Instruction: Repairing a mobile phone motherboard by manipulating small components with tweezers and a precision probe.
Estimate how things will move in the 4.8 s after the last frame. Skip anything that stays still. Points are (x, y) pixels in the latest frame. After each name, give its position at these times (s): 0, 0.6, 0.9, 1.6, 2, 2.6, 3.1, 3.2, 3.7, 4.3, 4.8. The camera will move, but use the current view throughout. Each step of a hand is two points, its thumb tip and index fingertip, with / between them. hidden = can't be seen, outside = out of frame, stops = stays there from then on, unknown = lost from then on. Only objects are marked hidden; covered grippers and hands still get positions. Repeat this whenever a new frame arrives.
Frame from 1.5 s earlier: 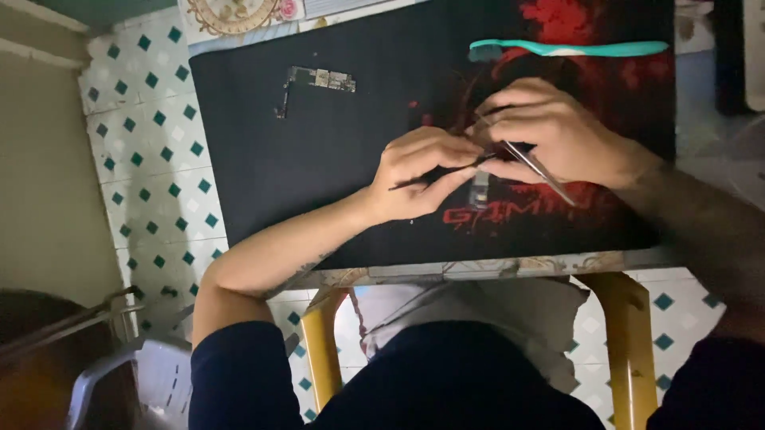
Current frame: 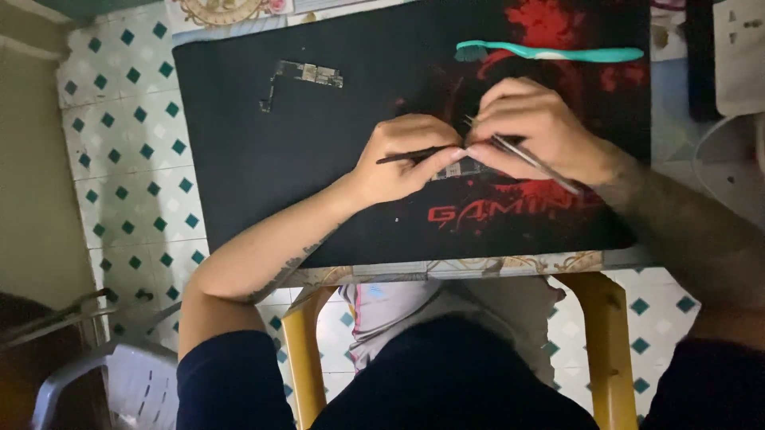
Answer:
silver metal tweezers: (524, 155) (559, 121) (528, 155) (562, 130) (580, 132) (571, 147) (571, 148) (573, 149) (571, 151) (573, 145) (568, 138)
thin black precision probe: (418, 154) (432, 175) (435, 164) (444, 182) (445, 176) stops
L-shaped phone motherboard: (459, 168) (472, 160) (475, 159) (491, 163) stops
left hand: (461, 156)/(462, 152) (474, 177)/(479, 151) (477, 168)/(472, 154) (487, 180)/(482, 172) stops
right hand: (466, 144)/(473, 143) (497, 115)/(495, 108) (480, 149)/(479, 141) (493, 125)/(493, 114) (507, 167)/(523, 157) (503, 170)/(519, 164) (504, 171)/(521, 165) (502, 172)/(516, 163) (507, 175)/(521, 169) (506, 174)/(517, 167) (499, 170)/(513, 161)

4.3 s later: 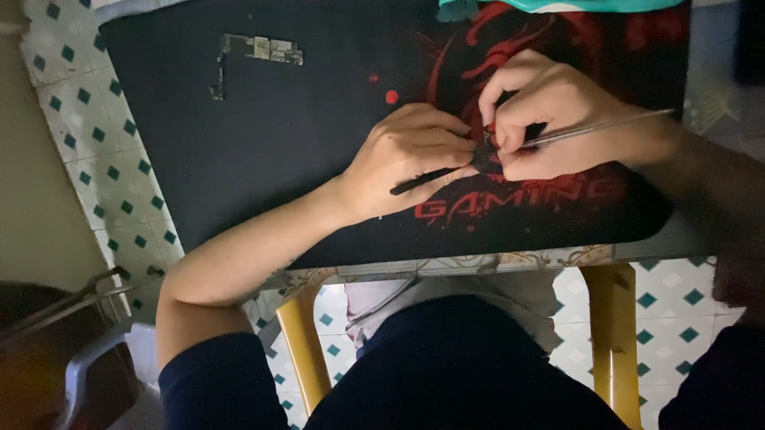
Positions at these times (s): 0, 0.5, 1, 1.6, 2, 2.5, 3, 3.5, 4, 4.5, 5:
silver metal tweezers: (583, 129) (579, 119) (582, 130) (548, 203) (576, 138) (570, 142) (568, 141) (556, 145) (535, 150) (533, 149) (528, 152)
thin black precision probe: (430, 177) (432, 177) (431, 178) (428, 177) (428, 173) (427, 172) (422, 167) (412, 152) stops
L-shaped phone motherboard: (478, 159) (480, 160) (479, 159) (476, 161) (472, 161) (472, 161) (468, 161) (453, 164) stops
left hand: (472, 174)/(475, 164) (473, 174)/(475, 164) (472, 175)/(473, 167) (474, 175)/(471, 166) (469, 177)/(470, 165) (469, 180)/(469, 163) (470, 176)/(465, 160) (460, 158)/(456, 144) (460, 145)/(462, 135) (460, 145)/(465, 135) (454, 142)/(464, 145)
right hand: (501, 164)/(515, 158) (495, 158)/(509, 150) (494, 162)/(512, 156) (477, 165)/(519, 170) (483, 149)/(499, 145) (484, 148)/(490, 146) (475, 147)/(492, 148) (478, 131)/(466, 124) (471, 126)/(474, 126) stops

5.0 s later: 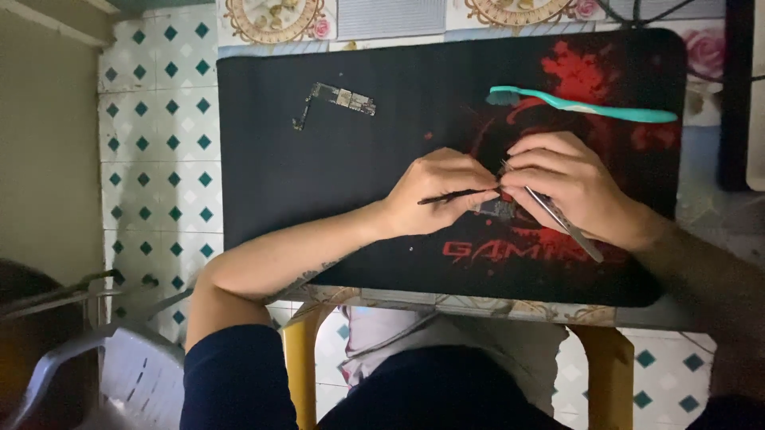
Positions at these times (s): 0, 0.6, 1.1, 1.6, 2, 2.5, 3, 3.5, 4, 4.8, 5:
silver metal tweezers: (552, 211) (555, 214) (556, 213) (555, 212) (555, 213) (553, 212) (557, 215) (572, 198) (584, 182) (589, 206) (590, 205)
thin black precision probe: (458, 193) (457, 193) (458, 193) (460, 192) (460, 191) (458, 193) (460, 195) (459, 196) (463, 198) (471, 212) (469, 212)
L-shaped phone motherboard: (490, 209) (490, 209) (490, 209) (490, 209) (490, 209) (490, 209) (490, 209) (490, 209) (490, 209) (511, 211) (510, 211)
left hand: (496, 192)/(503, 196) (497, 199)/(497, 194) (496, 199)/(498, 195) (498, 198)/(499, 196) (500, 198)/(498, 196) (498, 197)/(497, 195) (500, 203)/(499, 197) (500, 202)/(499, 199) (504, 202)/(502, 202) (505, 219)/(502, 218) (504, 218)/(502, 215)
right hand: (508, 184)/(506, 186) (504, 186)/(506, 183) (505, 189)/(506, 184) (505, 188)/(505, 185) (509, 188)/(505, 185) (506, 185)/(504, 184) (507, 192)/(506, 189) (529, 171)/(507, 158) (529, 166)/(521, 159) (523, 225)/(533, 220) (522, 221)/(534, 222)

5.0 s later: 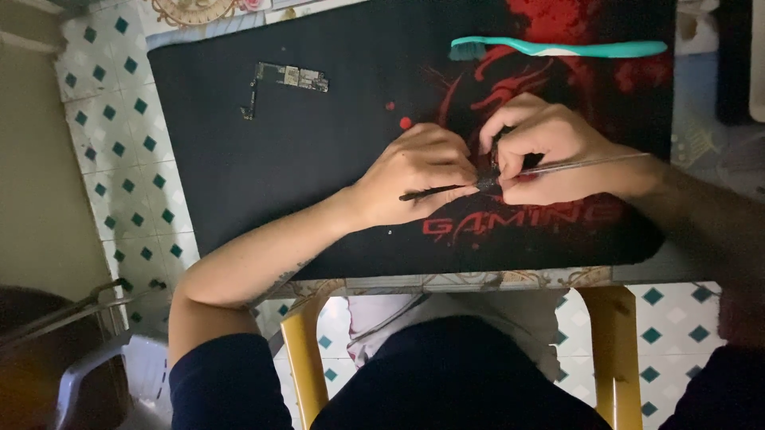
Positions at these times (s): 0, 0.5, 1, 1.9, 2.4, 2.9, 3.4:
right hand: (500, 189)/(512, 189) (503, 166)/(512, 172) (505, 174)/(512, 180) (502, 165)/(509, 171) (499, 183)/(512, 177) stops

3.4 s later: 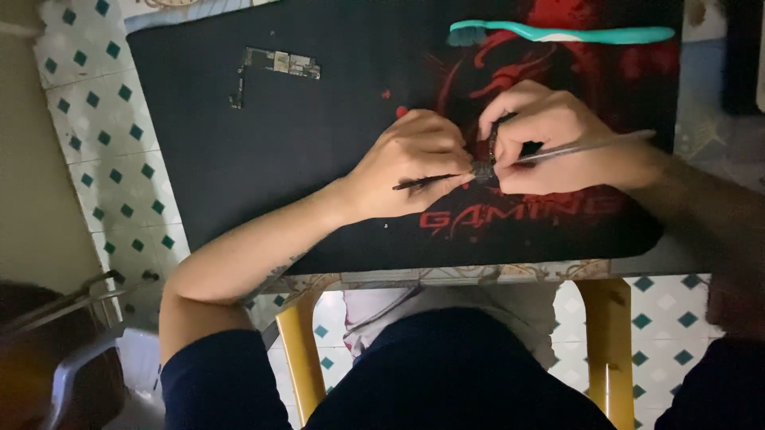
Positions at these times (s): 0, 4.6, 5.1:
thin black precision probe: (433, 179) hidden (388, 137)
L-shaped phone motherboard: (480, 172) (459, 170) (459, 170)
right hand: (495, 178)/(511, 170) (492, 146)/(497, 144) (482, 148)/(499, 145)

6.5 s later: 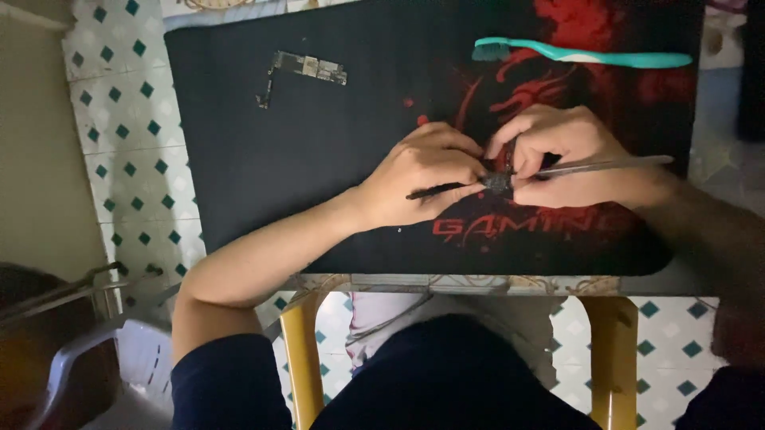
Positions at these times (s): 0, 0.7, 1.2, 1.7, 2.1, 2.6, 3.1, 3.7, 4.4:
right hand: (507, 188)/(531, 182) (506, 190)/(528, 183) (513, 175)/(526, 183) stops

